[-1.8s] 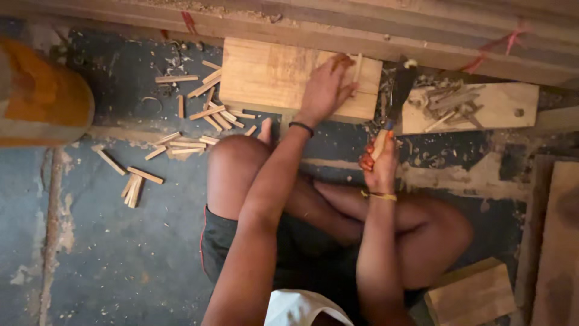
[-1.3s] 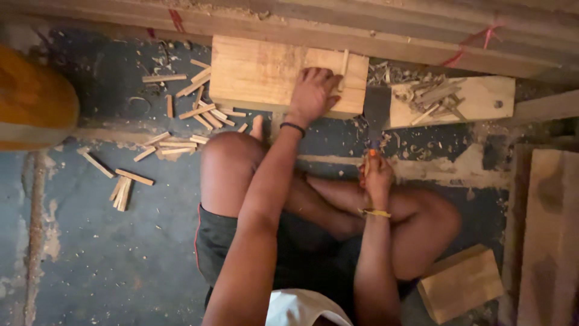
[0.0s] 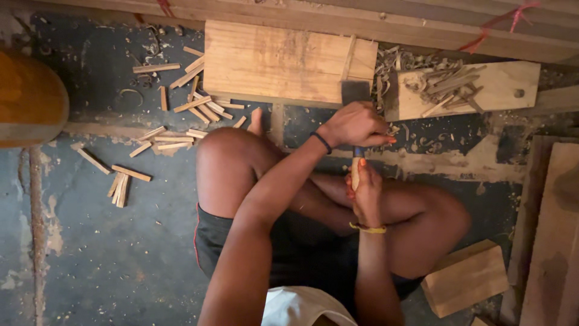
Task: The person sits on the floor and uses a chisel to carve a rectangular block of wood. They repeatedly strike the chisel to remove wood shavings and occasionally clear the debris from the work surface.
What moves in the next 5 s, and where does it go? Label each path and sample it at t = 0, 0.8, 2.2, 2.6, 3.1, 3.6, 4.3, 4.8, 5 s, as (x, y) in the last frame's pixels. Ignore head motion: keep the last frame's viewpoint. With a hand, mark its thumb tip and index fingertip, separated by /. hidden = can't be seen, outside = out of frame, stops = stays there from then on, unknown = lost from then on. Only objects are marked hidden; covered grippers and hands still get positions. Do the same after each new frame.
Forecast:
wide chisel with wooden handle: (358, 138) (354, 130) (375, 132) (369, 133) (366, 136) (362, 134) (345, 137) stops
thin wooden stick: (348, 58) (348, 58) (331, 52) stops
left hand: (391, 143)/(373, 136) (390, 120)/(380, 120) (335, 69)/(324, 73) (344, 69)/(322, 63) (333, 87)/(326, 58) (327, 81)/(322, 65) (377, 144)/(360, 138) (378, 138)/(358, 135) (378, 129)/(366, 130)
right hand: (364, 162)/(351, 170) (356, 152)/(346, 164) (377, 155)/(364, 163) (370, 156)/(357, 164) (366, 157)/(353, 167) (365, 158)/(352, 167) (355, 161)/(345, 174) stops

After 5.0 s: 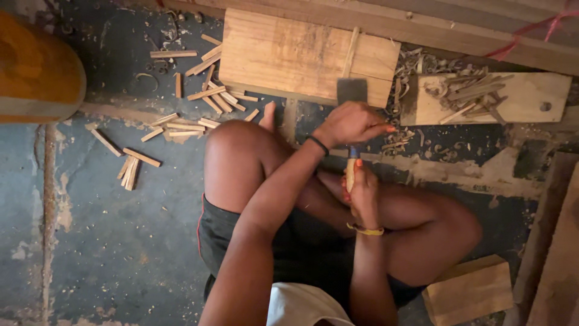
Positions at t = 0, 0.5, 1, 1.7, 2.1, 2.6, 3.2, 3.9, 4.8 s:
wide chisel with wooden handle: (353, 135) (349, 131) (349, 128) (346, 113) (347, 116) (346, 128) (351, 100) (361, 95) (356, 117)
left hand: (390, 131)/(378, 131) (386, 131)/(375, 129) (381, 128)/(384, 127) (379, 114)/(380, 113) (384, 117)/(371, 115) (381, 127)/(368, 125) (387, 97)/(372, 98) (402, 90)/(386, 87) (392, 104)/(383, 102)
right hand: (361, 161)/(348, 173) (356, 155)/(341, 171) (350, 151)/(338, 166) (349, 139)/(335, 158) (348, 142)/(336, 160) (350, 147)/(336, 166) (349, 119)/(336, 140) (369, 118)/(350, 131) (359, 141)/(346, 157)

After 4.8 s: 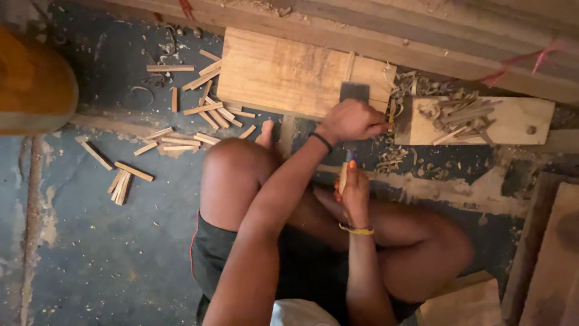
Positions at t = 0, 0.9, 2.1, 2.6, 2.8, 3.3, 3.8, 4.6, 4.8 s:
wide chisel with wooden handle: (351, 139) (358, 102) (367, 142) (370, 143) (372, 146) (361, 160) (359, 156) (357, 152) (355, 149)
left hand: (386, 128)/(377, 126) (397, 89)/(386, 89) (347, 100)/(350, 75) (345, 99)/(342, 78) (346, 97)/(342, 71) (396, 171)/(396, 152) (393, 154)/(379, 149) (387, 142)/(388, 140) (385, 140)/(387, 138)
right hand: (353, 162)/(340, 176) (357, 133)/(344, 151) (353, 161)/(351, 171) (350, 167)/(351, 169) (355, 170)/(356, 168) (368, 181)/(356, 184) (366, 178)/(355, 181) (357, 173)/(347, 181) (353, 169)/(343, 176)

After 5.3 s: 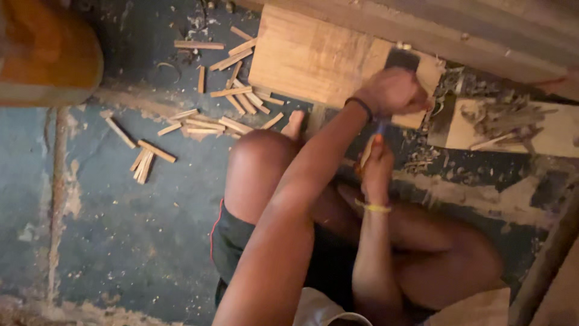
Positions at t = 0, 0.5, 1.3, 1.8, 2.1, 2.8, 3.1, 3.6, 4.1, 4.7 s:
wide chisel with wooden handle: (386, 110) (392, 110) (390, 156) (391, 156) (389, 156) (378, 145) (378, 142) (378, 128) (381, 105) (412, 138)
left hand: (427, 107)/(406, 105) (435, 113)/(423, 103) (429, 159)/(412, 154) (429, 157)/(409, 153) (425, 155)/(417, 150) (415, 146)/(406, 142) (412, 143)/(402, 139) (415, 127)/(403, 125) (417, 104)/(414, 105) (459, 137)/(441, 129)
right hand: (378, 139)/(366, 149) (395, 139)/(375, 147) (396, 181)/(381, 190) (398, 183)/(384, 189) (393, 182)/(379, 193) (374, 172)/(362, 178) (374, 169)/(362, 176) (373, 151)/(361, 161) (374, 136)/(361, 146) (414, 150)/(392, 156)

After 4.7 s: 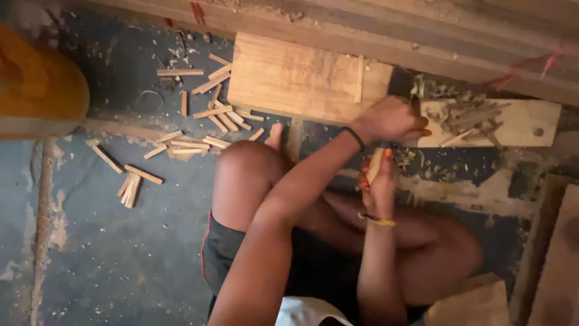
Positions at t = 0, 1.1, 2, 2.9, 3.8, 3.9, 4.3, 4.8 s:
wide chisel with wooden handle: (387, 140) (370, 154) (367, 154) (360, 146) (360, 113) (360, 110) (359, 109) (374, 138)
thin wooden stick: (359, 79) (359, 79) (359, 79) (359, 79) hidden hidden hidden (360, 62)
left hand: (428, 135)/(413, 129) (405, 151)/(387, 149) (402, 149)/(383, 148) (395, 135)/(388, 133) (395, 100)/(392, 102) (394, 101)/(392, 102) (395, 103)/(387, 99) (362, 102)/(362, 71)
right hand: (391, 151)/(372, 159) (376, 176)/(365, 185) (374, 178)/(363, 187) (357, 169)/(348, 175) (356, 133)/(345, 143) (358, 130)/(347, 144) (358, 128)/(347, 137) (366, 150)/(359, 158)

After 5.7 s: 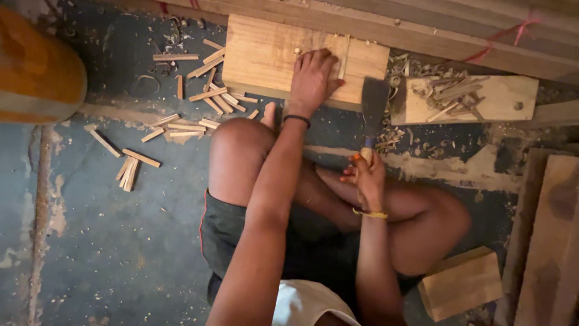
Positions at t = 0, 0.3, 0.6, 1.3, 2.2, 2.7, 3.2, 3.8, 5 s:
wide chisel with wooden handle: (370, 132) (370, 135) (358, 130) (357, 134) (343, 131) (340, 126) (341, 115) (349, 89) (357, 136)
left hand: (342, 82)/(336, 57) (380, 107)/(379, 71) (394, 136)/(382, 123) (391, 132)/(374, 127) (376, 123)/(360, 121) (373, 117)/(359, 115) (368, 104)/(363, 104) (387, 82)/(374, 75) (389, 133)/(379, 133)
right hand: (357, 154)/(358, 155) (371, 155)/(363, 159) (365, 156)/(355, 163) (363, 157)/(354, 165) (342, 156)/(336, 167) (341, 148)/(334, 157) (341, 144)/(338, 162) (349, 110)/(341, 122) (363, 160)/(353, 171)

